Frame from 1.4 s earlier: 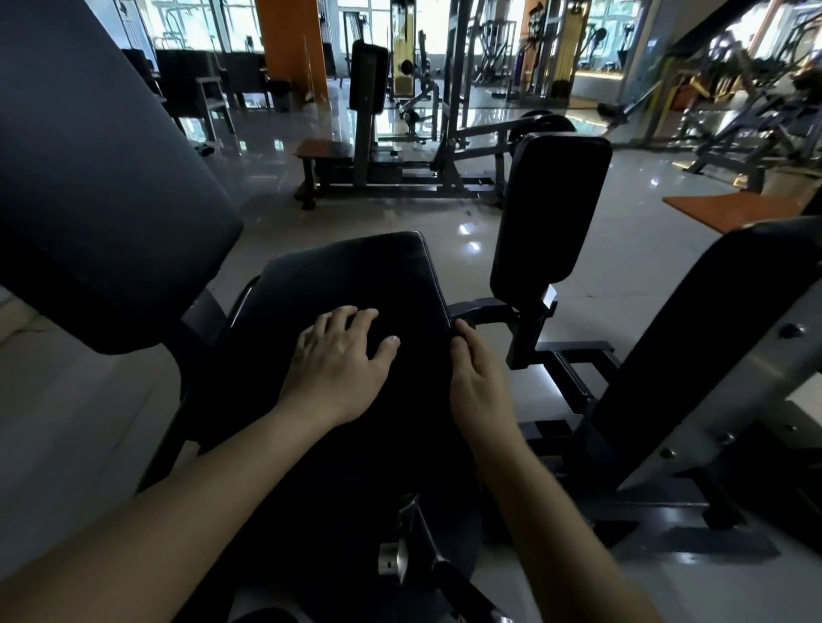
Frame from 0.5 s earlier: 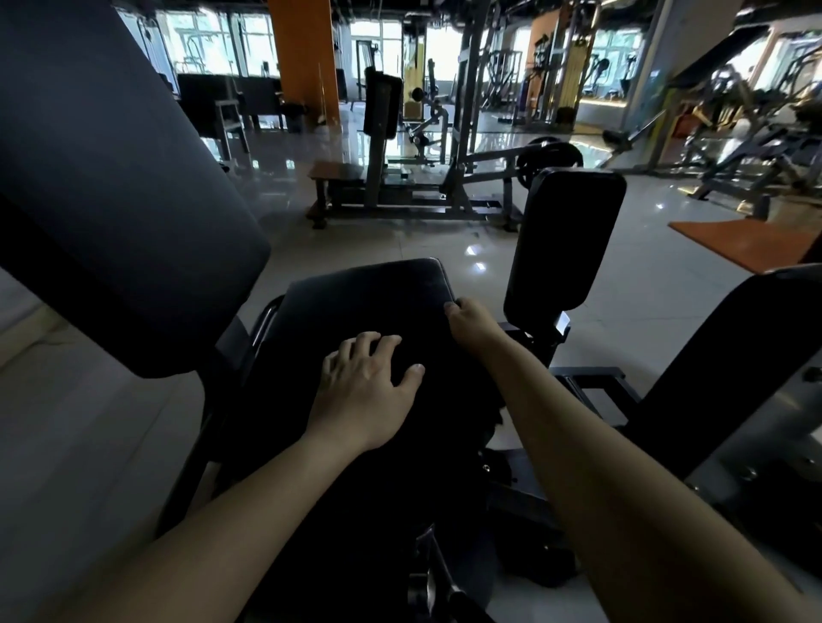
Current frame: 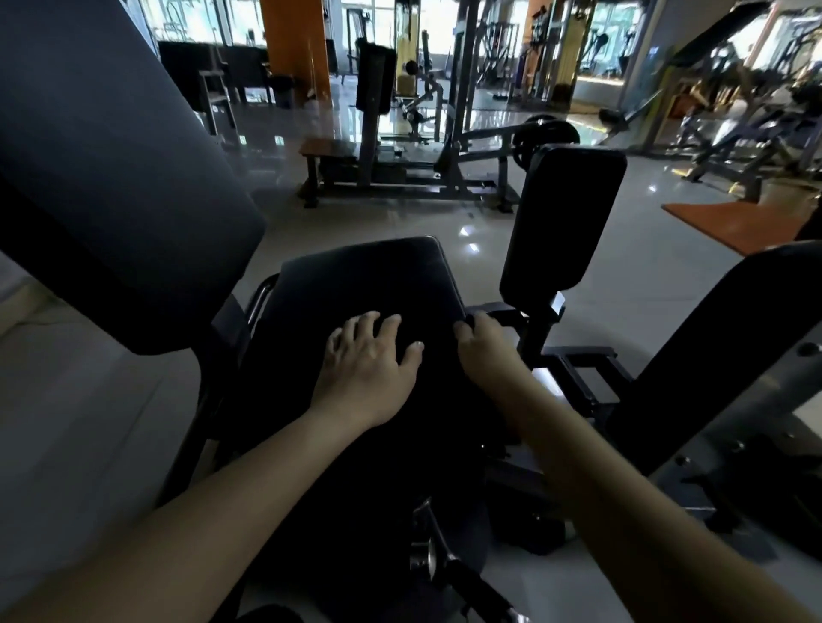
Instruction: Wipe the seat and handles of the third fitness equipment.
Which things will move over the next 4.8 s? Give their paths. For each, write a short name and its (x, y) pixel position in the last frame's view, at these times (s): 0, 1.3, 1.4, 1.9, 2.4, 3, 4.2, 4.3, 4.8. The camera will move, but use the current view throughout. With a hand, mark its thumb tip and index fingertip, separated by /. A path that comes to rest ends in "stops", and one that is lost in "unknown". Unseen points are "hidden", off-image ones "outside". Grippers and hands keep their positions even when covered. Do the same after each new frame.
dark red cleaning cloth: (467, 321) (435, 240) (435, 238) (446, 264) (437, 247) hidden (392, 234) (375, 243) (379, 239)
left hand: (417, 339)/(396, 312) (399, 296)/(374, 276) (399, 294)/(373, 274) (399, 295)/(374, 275) (399, 294)/(374, 275) (399, 294)/(376, 273) (392, 310)/(368, 284) (390, 311)/(368, 285) (340, 275)/(313, 268)
right hand: (461, 322)/(455, 330) (429, 243)/(434, 248) (428, 243)/(431, 248) (440, 266)/(440, 280) (430, 254)/(435, 256) (430, 245)/(430, 251) (333, 245)/(336, 255) (310, 247)/(313, 259) (384, 242)/(380, 254)

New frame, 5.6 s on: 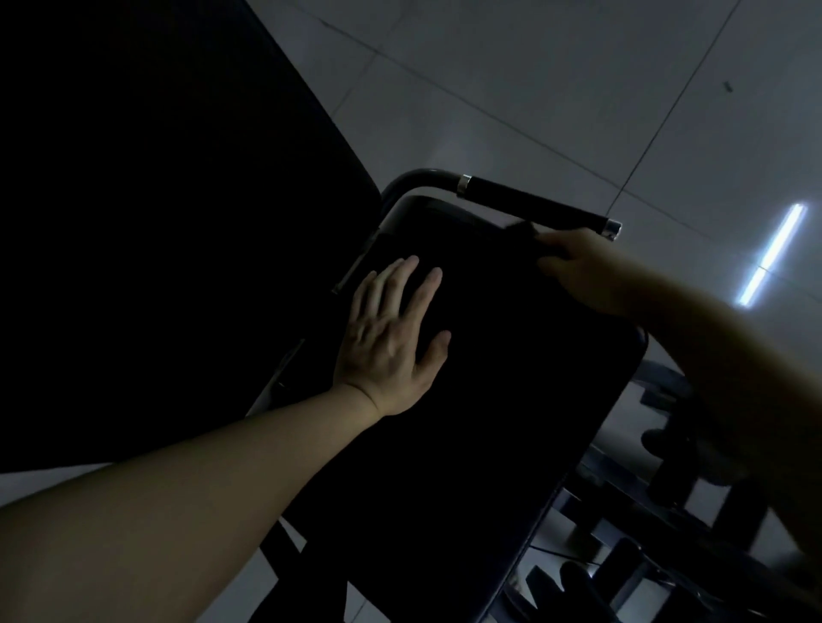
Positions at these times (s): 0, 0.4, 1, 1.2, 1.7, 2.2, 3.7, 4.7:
dark red cleaning cloth: (527, 239) (406, 212) (598, 275) (429, 209) (617, 283) (602, 346) (637, 400) (523, 558)
left hand: (444, 326)/(432, 268) (442, 325)/(431, 268) (446, 324)/(432, 266) (445, 324)/(434, 268) (444, 324)/(432, 267) (440, 326)/(432, 268) (440, 326)/(432, 272) (449, 369)/(437, 314)
right hand: (535, 263)/(513, 262) (422, 207)/(411, 210) (499, 226)/(488, 238) (443, 204)/(432, 197) (504, 232)/(496, 238) (610, 292)/(592, 285) (601, 424)/(614, 394) (496, 533)/(477, 562)

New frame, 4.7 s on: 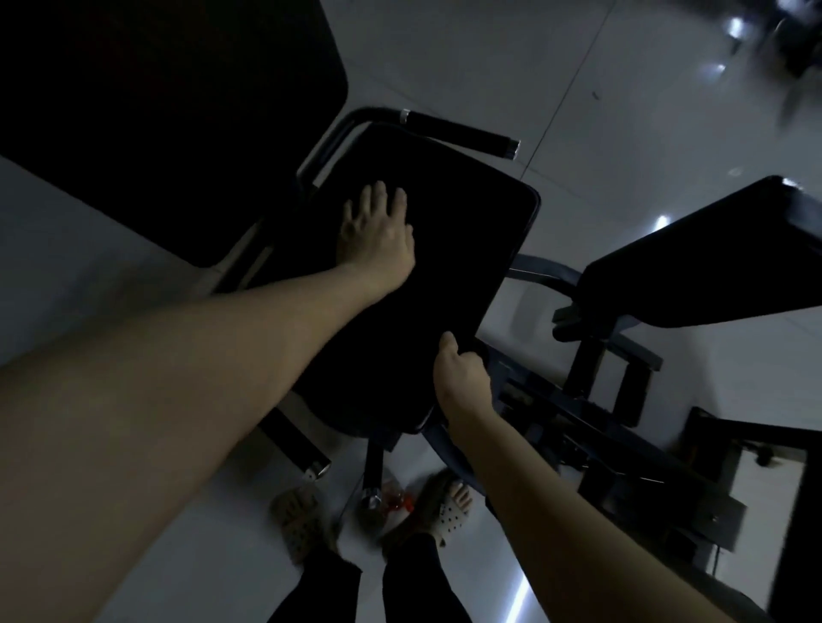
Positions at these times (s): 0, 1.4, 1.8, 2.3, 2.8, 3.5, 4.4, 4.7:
dark red cleaning cloth: (470, 349) (272, 369) (256, 276) (278, 230) (304, 197) (364, 140) (377, 180) (344, 238)
left hand: (408, 225)/(396, 189) (296, 365)/(274, 356) (265, 271)/(249, 265) (286, 223)/(276, 233) (318, 191)/(301, 212) (373, 142)/(358, 126) (388, 239)/(391, 207) (369, 293)/(377, 258)
right hand: (450, 331)/(437, 366) (417, 288)/(424, 274) (402, 272)/(422, 235) (413, 244)/(432, 203) (412, 239)/(431, 200) (412, 239)/(430, 202) (418, 244)/(433, 207) (423, 241)/(435, 206)

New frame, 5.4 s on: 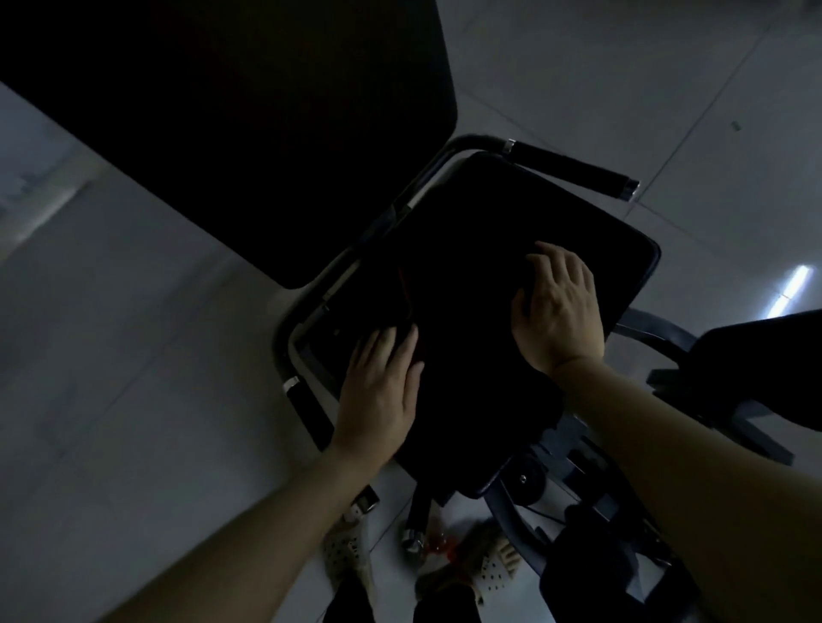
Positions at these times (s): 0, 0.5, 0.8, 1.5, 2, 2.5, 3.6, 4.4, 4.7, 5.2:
dark red cleaning cloth: (379, 308) (406, 408) (300, 308) hidden (337, 231) hidden outside outside (393, 255) hidden
left hand: (416, 366)/(409, 335) (388, 381)/(424, 395) (256, 258)/(314, 253) outside outside outside outside outside outside outside
right hand: (521, 287)/(527, 261) (430, 374)/(429, 340) (281, 337)/(317, 250) unknown

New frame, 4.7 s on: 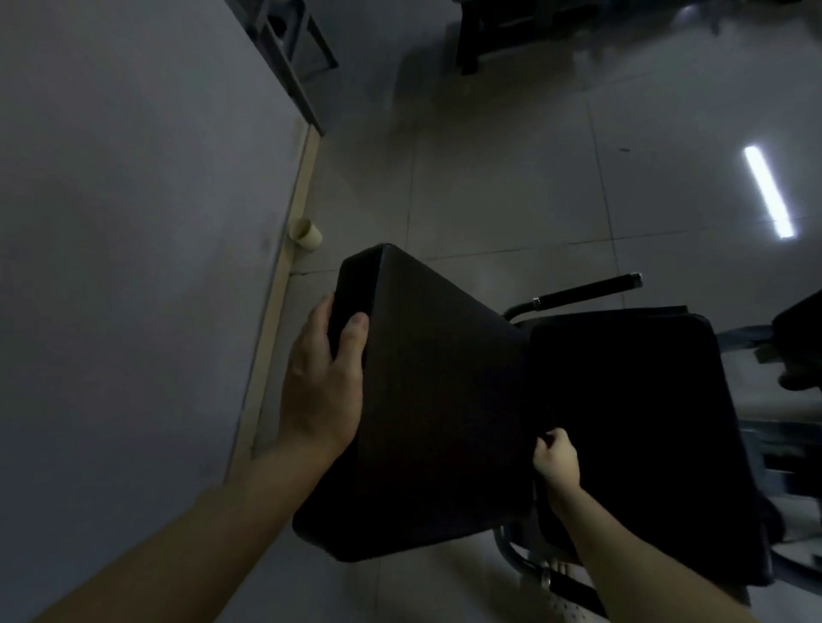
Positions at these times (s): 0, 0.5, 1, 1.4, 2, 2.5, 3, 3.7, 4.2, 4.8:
dark red cleaning cloth: (547, 434) (399, 293) (539, 349) (398, 245) (544, 377) (434, 239) (528, 363) (419, 470) (560, 580) outside
left hand: (357, 307)/(344, 284) (348, 322)/(342, 302) (344, 307)/(338, 285) (337, 304)/(350, 285) (346, 307)/(338, 282) (344, 309)/(335, 284) (346, 306)/(340, 284) (347, 421)/(311, 369) (349, 448)/(311, 383) outside
right hand: (543, 439)/(548, 441) (332, 309)/(345, 333) (537, 357)/(533, 368) (343, 269)/(359, 298) (531, 388)/(546, 388) (414, 276)/(420, 284) (525, 376)/(521, 387) (399, 513)/(407, 531) (565, 548)/(555, 560) outside

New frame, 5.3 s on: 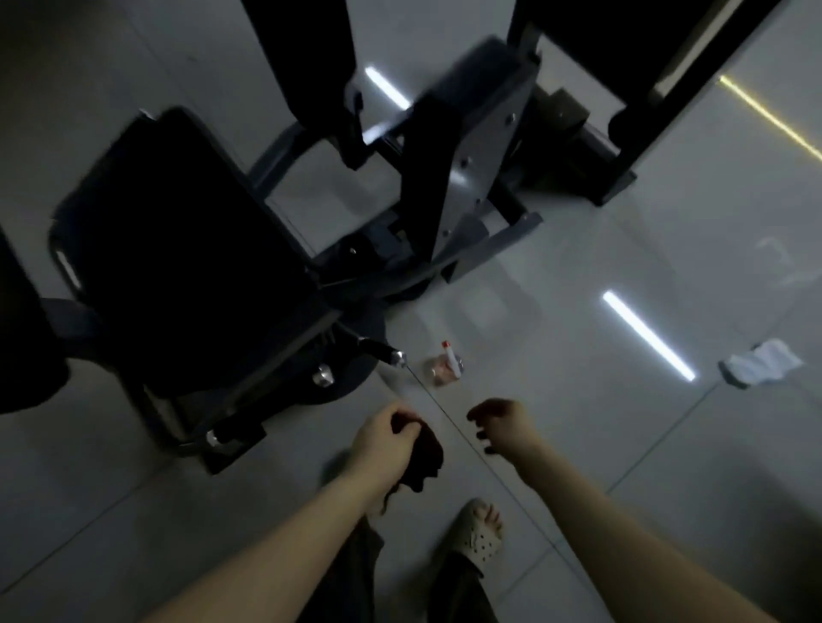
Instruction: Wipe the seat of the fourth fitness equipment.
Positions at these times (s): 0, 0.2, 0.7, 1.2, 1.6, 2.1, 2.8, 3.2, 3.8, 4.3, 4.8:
dark red cleaning cloth: (419, 452) (411, 418) (421, 403) (545, 410) outside outside outside outside outside outside outside
spray bottle with red nozzle: (446, 366) (446, 366) (447, 370) (583, 438) outside hidden outside outside outside outside outside
left hand: (416, 421)/(421, 420) (423, 394)/(417, 396) (433, 407)/(431, 390) (549, 416)/(551, 424) outside unknown
right hand: (492, 424)/(468, 422) (480, 391)/(467, 376) (454, 364)/(456, 366) (604, 428)/(595, 432) outside unknown

